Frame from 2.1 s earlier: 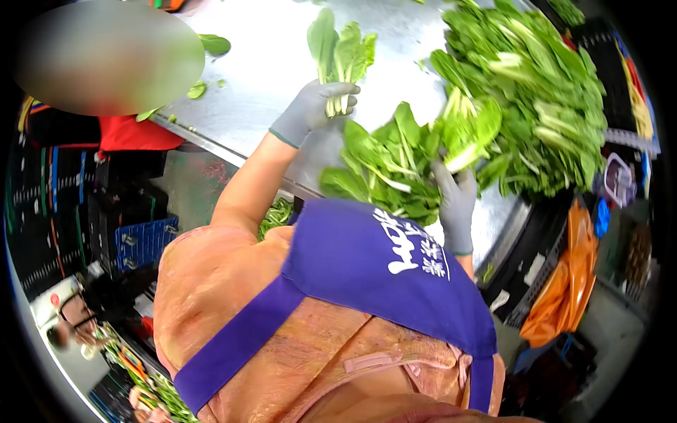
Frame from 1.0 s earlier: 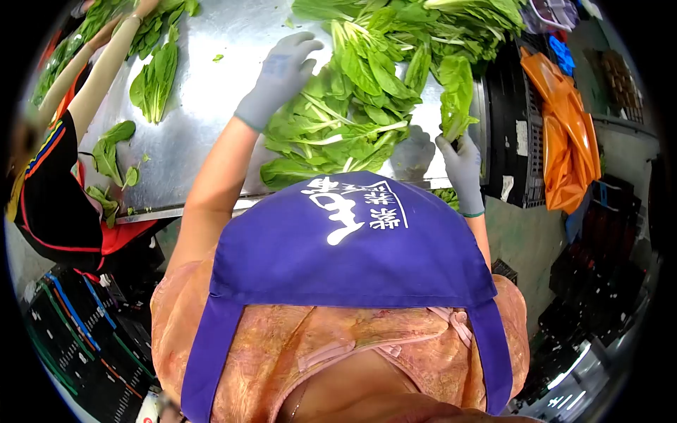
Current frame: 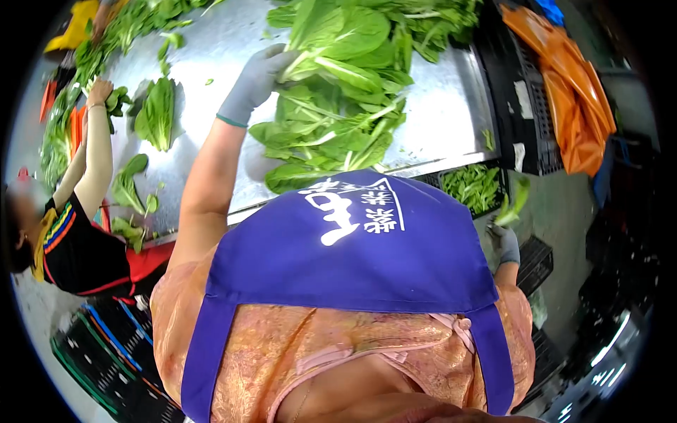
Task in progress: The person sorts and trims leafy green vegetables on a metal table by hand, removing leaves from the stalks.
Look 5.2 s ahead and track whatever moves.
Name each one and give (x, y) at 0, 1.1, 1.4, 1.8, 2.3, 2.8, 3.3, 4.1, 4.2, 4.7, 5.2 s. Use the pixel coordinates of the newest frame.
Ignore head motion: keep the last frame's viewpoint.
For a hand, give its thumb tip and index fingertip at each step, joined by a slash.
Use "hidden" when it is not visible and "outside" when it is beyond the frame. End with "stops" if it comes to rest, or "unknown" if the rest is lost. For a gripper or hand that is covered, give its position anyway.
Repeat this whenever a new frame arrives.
bunch of leafy greens: (338, 42) (291, 53) (301, 54) (261, 66) (280, 70) (312, 74) (302, 77) (357, 99) (338, 87) (275, 93) (310, 76)
broad-leaved green stalk: hidden hidden hidden (366, 14) (339, 48) stops
left hand: (294, 52)/(300, 50) (308, 117)/(300, 88) (316, 110)/(313, 88) (276, 103)/(288, 86) (305, 111)/(321, 97) (314, 112)/(338, 107) (301, 100)/(317, 94) (333, 121)/(356, 128) (333, 115)/(348, 114) (284, 94)/(302, 85) (319, 106)/(313, 91)
right hand: (494, 224)/(493, 219) (339, 110)/(340, 102) (327, 107)/(333, 97) (384, 74)/(384, 69) (342, 111)/(344, 91) (326, 107)/(323, 96) (340, 96)/(337, 94) (343, 110)/(331, 107) (346, 104)/(341, 98) (377, 79)/(374, 74) (384, 88)/(378, 79)

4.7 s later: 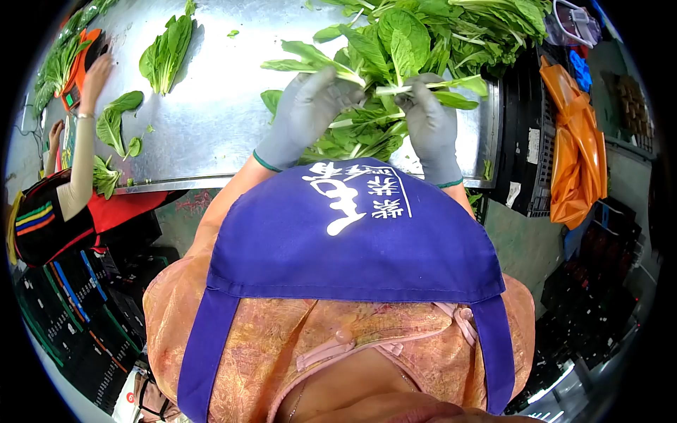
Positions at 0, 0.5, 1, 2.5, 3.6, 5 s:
bunch of leafy greens: (317, 65) (346, 58) (313, 55) (269, 54) (328, 39) (294, 45)
broad-leaved green stalk: (402, 47) (402, 47) (412, 41) (411, 32) (383, 42) hidden
left hand: (324, 68)/(344, 65) (345, 91)/(341, 74) (323, 76)/(325, 70) (300, 79)/(306, 70) (354, 81)/(351, 63) (321, 72)/(330, 65)
right hand: (421, 86)/(417, 80) (417, 95)/(414, 85) (404, 78)/(401, 69) (401, 77)/(393, 80) (371, 74)/(376, 72) (435, 89)/(441, 78)

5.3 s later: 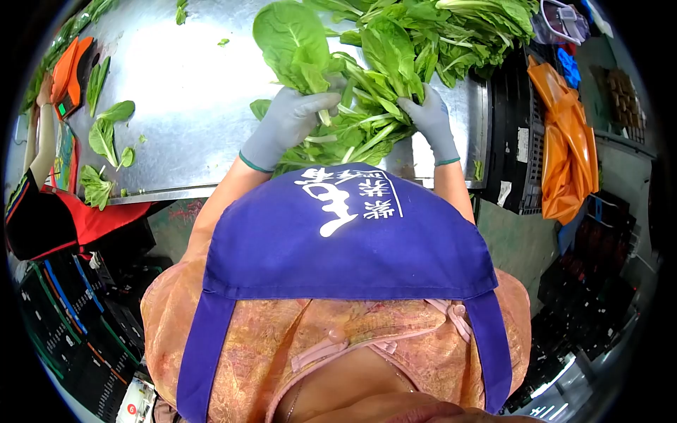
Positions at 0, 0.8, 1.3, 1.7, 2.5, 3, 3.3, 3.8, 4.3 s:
bunch of leafy greens: (297, 55) (318, 51) (305, 50) (313, 50) (348, 68) (341, 61) (286, 49) (268, 74) (314, 46)
leafy green stalk: (394, 58) (363, 42) (392, 38) (389, 38) (592, 188) (500, 227) hidden hidden hidden
white-stemmed leafy stalk: hidden hidden hidden hidden hidden hidden (384, 92) (360, 65) (382, 43)
left hand: (333, 100)/(338, 90) (353, 103)/(367, 98) (338, 94)/(352, 78) (348, 100)/(353, 92) (375, 110)/(376, 107) (366, 107)/(367, 106) (315, 75)/(320, 74) (293, 99)/(295, 89) (336, 65)/(360, 78)
right hand: (400, 100)/(410, 85) (376, 88)/(376, 90) (375, 90)/(376, 85) (377, 93)/(382, 81) (539, 161)/(557, 162) (482, 234)/(491, 245) (420, 210)/(419, 209) (356, 79)/(361, 62) (383, 73)/(369, 56)

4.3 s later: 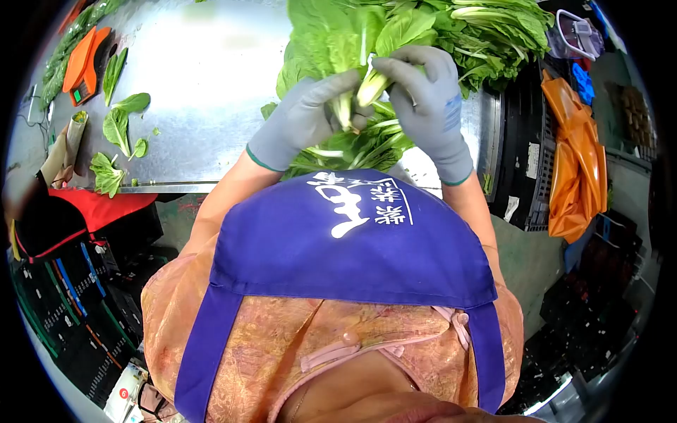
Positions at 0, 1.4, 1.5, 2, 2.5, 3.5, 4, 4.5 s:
bunch of leafy greens: (326, 53) (305, 50) (313, 49) (307, 51) (322, 57) (282, 61) (310, 50) (283, 54)
white-stemmed leafy stalk: (394, 53) (452, 70) (426, 49) (415, 50) (381, 51) hidden hidden hidden
slender green leaf with stem: hidden hidden hidden hidden hidden (456, 47) (424, 57) (437, 70)
left hand: (347, 73)/(371, 87) (335, 84)/(333, 70) (347, 85)/(344, 75) (342, 92)/(348, 86) (335, 106)/(356, 90) (321, 91)/(325, 81) (340, 94)/(357, 81) (333, 95)/(339, 75)
right hand: (394, 83)/(380, 65) (384, 90)/(388, 80) (363, 97)/(370, 84) (367, 90)/(369, 83) (351, 112)/(350, 103) (410, 72)/(411, 67) (369, 96)/(372, 89) (382, 89)/(374, 87)

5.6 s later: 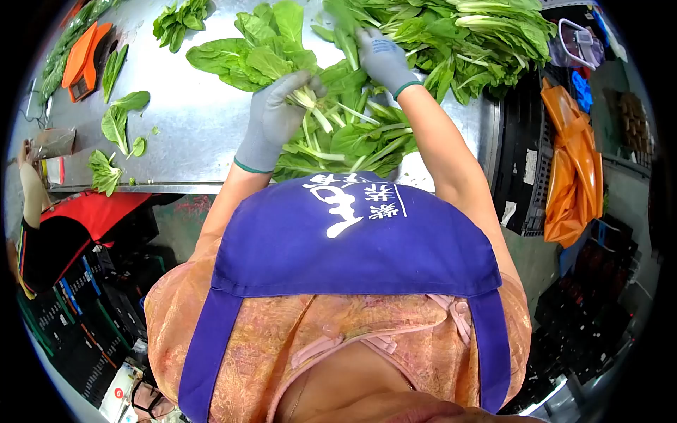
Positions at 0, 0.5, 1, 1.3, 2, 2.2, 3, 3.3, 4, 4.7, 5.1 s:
bunch of leafy greens: (264, 55) (273, 54) (272, 58) (275, 57) (293, 59) (298, 60) (305, 56) (301, 56) (312, 64) (300, 62) (312, 66)
small leafy sprig: hidden hidden hidden hidden (396, 50) (377, 58) (365, 54) (364, 45) (420, 49) hidden hidden
left hand: (294, 75)/(305, 77) (310, 76)/(321, 66) (303, 79)/(319, 75) (306, 78)/(324, 76) (334, 101)/(344, 88) (338, 109)/(353, 88) (350, 95)/(348, 83) (349, 94)/(348, 82) (327, 104)/(332, 90) (328, 88)/(340, 84) (336, 99)/(350, 96)
right hand: (365, 49)/(357, 29) (366, 86)/(362, 66) (419, 64)/(416, 50) (413, 73)/(411, 64) (381, 90)/(385, 69) (366, 98)/(371, 72) (356, 103)/(359, 77) (360, 97)/(361, 76) (412, 76)/(417, 59) (379, 76)/(384, 54) (451, 31)/(467, 15)

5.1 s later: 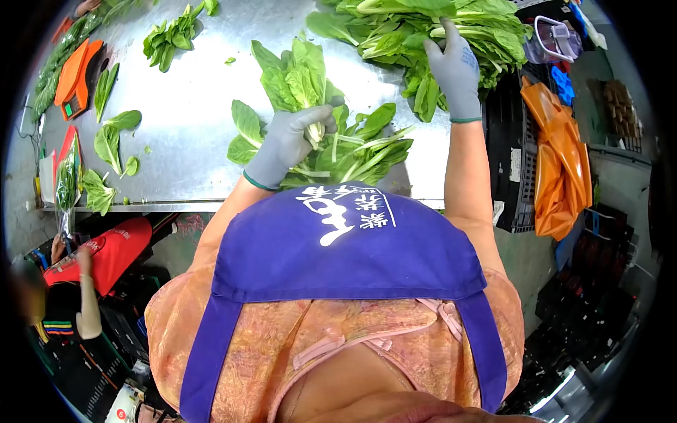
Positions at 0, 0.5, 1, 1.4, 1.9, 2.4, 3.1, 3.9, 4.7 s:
bunch of leafy greens: (297, 82) (289, 80) (271, 76) (266, 73) (270, 72) (284, 67) (270, 74) (264, 65) (259, 82)
large leafy green stalk: hidden (455, 57) (337, 46) (328, 45) (339, 49) (345, 47) (317, 52) (303, 41) (350, 38)
left hand: (321, 113)/(334, 110) (320, 106)/(332, 101) (304, 119)/(326, 98) (311, 117)/(323, 98) (324, 112)/(325, 97) (329, 105)/(321, 86) (312, 110)/(319, 97) (313, 98)/(309, 82) (284, 92)/(302, 79)
right hand: (428, 40)/(443, 23) (398, 82)/(407, 67) (345, 135)/(343, 122) (338, 135)/(338, 125) (332, 113)/(333, 90) (333, 113)/(334, 91) (335, 100)/(341, 86) (330, 121)/(344, 83) (345, 106)/(340, 88)

